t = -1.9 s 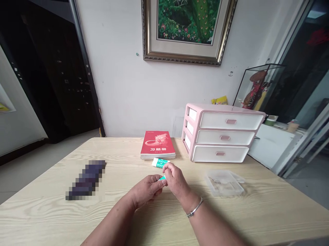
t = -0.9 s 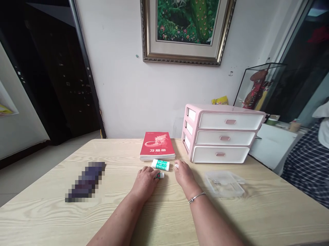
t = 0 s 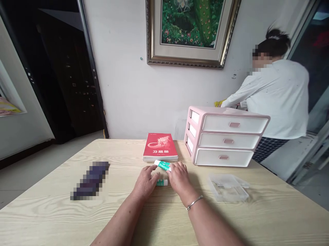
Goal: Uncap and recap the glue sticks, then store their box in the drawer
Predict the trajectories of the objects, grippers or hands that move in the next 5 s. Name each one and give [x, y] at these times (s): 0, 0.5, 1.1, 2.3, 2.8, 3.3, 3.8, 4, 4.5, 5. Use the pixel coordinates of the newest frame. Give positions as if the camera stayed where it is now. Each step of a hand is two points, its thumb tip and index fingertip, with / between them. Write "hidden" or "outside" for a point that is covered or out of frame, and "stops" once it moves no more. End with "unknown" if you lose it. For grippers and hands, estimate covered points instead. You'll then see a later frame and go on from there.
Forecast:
green and white glue stick: [164, 165] [157, 167] [165, 182] [159, 183] stops
green and white glue stick: [165, 163] [165, 163] [165, 163] [163, 164] [162, 162] [155, 169] [165, 179] [164, 179] [161, 184] [154, 162]
white glue stick cap: [157, 163] [161, 162] hidden hidden hidden hidden hidden hidden hidden [175, 176]
white glue stick cap: [158, 162] [158, 162] [158, 162] [158, 163] [157, 160] [157, 161] [161, 167] [163, 170] [168, 177] [175, 174]
left hand: [157, 172]/[158, 167] [161, 170]/[161, 164] [171, 185]/[165, 191] [158, 171]/[160, 169] [158, 168]/[160, 170] [159, 169]/[159, 163] [168, 182]/[165, 183] [168, 179]/[163, 189] [161, 177]/[164, 189] [156, 164]/[156, 160]
right hand: [169, 171]/[169, 169] [164, 168]/[160, 173] [171, 171]/[166, 171] [168, 167]/[167, 163] [168, 166]/[166, 163] [168, 162]/[162, 164] [172, 167]/[166, 167] [171, 169]/[165, 169] [176, 166]/[170, 167] [185, 161]/[185, 160]

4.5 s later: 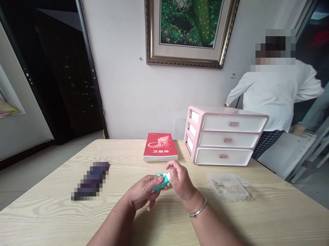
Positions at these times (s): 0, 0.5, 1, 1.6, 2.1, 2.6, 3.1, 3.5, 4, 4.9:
green and white glue stick: [161, 183] [154, 162] [160, 173] stops
white glue stick cap: [181, 170] [181, 170] [174, 170] [172, 171] stops
white glue stick cap: [169, 176] [175, 173] [179, 171] [177, 173] stops
left hand: [162, 176]/[165, 189] [156, 164]/[156, 160] [161, 174]/[159, 168] [164, 191]/[164, 169] [157, 165]/[156, 163] [120, 128]/[132, 174] [131, 131]/[139, 162] [128, 136]/[136, 172] [127, 137]/[133, 178] [127, 135]/[133, 174]
right hand: [176, 165]/[171, 167] [185, 161]/[185, 159] [179, 173]/[176, 169] [176, 175]/[173, 170] [177, 163]/[175, 160] [206, 127]/[204, 161] [186, 130]/[182, 154] [195, 137]/[189, 165] [197, 137]/[195, 169] [197, 135]/[194, 167]

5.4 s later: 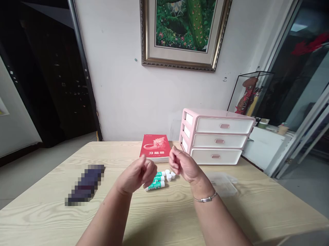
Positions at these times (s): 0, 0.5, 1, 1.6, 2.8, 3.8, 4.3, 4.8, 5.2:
green and white glue stick: [157, 179] [159, 180] [160, 179] [159, 181] [157, 186] stops
green and white glue stick: [156, 185] [156, 185] [156, 185] [156, 185] [155, 196] stops
white glue stick cap: [173, 175] [173, 175] [173, 174] [175, 172] hidden [169, 168] [165, 170] stops
left hand: [145, 155]/[145, 178] [157, 178]/[160, 170] [159, 174]/[161, 170] [155, 175]/[158, 173] unknown
right hand: [175, 147]/[174, 161] [179, 172]/[174, 168] [174, 178]/[170, 174] [175, 173]/[173, 172] [161, 194]/[158, 189] [170, 167]/[167, 163] [168, 171]/[164, 165] [166, 173]/[162, 167] [166, 173]/[162, 168]

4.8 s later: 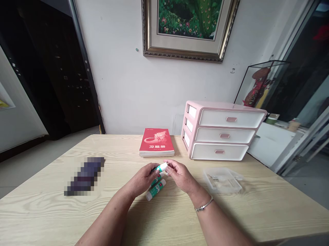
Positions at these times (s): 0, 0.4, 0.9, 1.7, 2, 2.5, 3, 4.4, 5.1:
green and white glue stick: [158, 169] [158, 170] [158, 170] [158, 171] [158, 171] [159, 171] [158, 171] [159, 172] [143, 169]
left hand: [160, 170]/[163, 170] [161, 171]/[163, 170] [161, 171]/[163, 171] [162, 171]/[163, 173] [162, 171]/[163, 177] [162, 173]/[164, 172] [161, 174]/[163, 174] [163, 174]/[163, 171] [145, 158]/[144, 173]
right hand: [166, 167]/[163, 161] [166, 167]/[162, 163] [165, 167]/[162, 164] [166, 166]/[162, 165] [166, 168]/[162, 164] [165, 164]/[164, 168] [164, 168]/[163, 167] [169, 163]/[167, 173] [174, 160]/[169, 169]

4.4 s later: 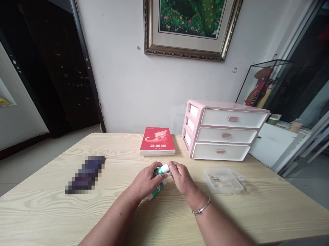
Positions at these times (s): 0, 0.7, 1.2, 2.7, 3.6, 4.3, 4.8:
green and white glue stick: [156, 180] [156, 180] [156, 180] [158, 177] [150, 162] [159, 169] [158, 170]
green and white glue stick: [160, 171] [142, 168] [146, 163] [151, 167] stops
white glue stick cap: hidden [170, 172] [170, 172] [171, 172] [159, 169] [167, 165] [165, 167]
white glue stick cap: [166, 168] hidden hidden [155, 165] stops
left hand: [164, 174]/[164, 171] [146, 157]/[145, 172] [151, 158]/[147, 169] [161, 180]/[158, 180] [154, 161]/[154, 163] [162, 172]/[161, 178] [163, 173]/[161, 178]
right hand: [170, 162]/[168, 173] [175, 160]/[170, 168] [174, 160]/[172, 167] [170, 174]/[169, 169] [159, 169]/[158, 166] [170, 165]/[165, 160] [167, 167]/[164, 163]

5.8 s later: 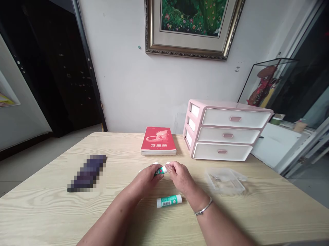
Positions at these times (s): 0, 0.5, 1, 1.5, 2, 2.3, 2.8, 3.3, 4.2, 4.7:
green and white glue stick: [159, 172] [161, 173] [146, 174] [154, 169] [157, 175] [154, 178] hidden hidden hidden hidden
green and white glue stick: [169, 201] [169, 201] [169, 201] [169, 201] [169, 201] [170, 201] [159, 169] [162, 171] [160, 175] [162, 172]
white glue stick cap: [168, 165] [168, 165] [168, 165] [168, 165] [168, 168] [174, 162] [175, 158] [171, 161] [167, 168] [168, 169]
white glue stick cap: [166, 169] [167, 171] [163, 169] [159, 166] [162, 173] [162, 173] hidden hidden hidden hidden
left hand: [164, 174]/[165, 171] [163, 177]/[166, 170] [149, 157]/[149, 170] [161, 167]/[154, 175] [161, 174]/[160, 170] [178, 213]/[176, 200] [164, 167]/[165, 171] [165, 167]/[165, 176] [165, 171]/[166, 179] [167, 173]/[166, 172]
right hand: [167, 165]/[167, 170] [168, 162]/[170, 176] [174, 159]/[173, 171] [172, 162]/[170, 158] [169, 169]/[164, 164] [174, 161]/[173, 155] [179, 157]/[175, 153] [174, 161]/[170, 154] [168, 168]/[166, 164] [167, 163]/[170, 167]

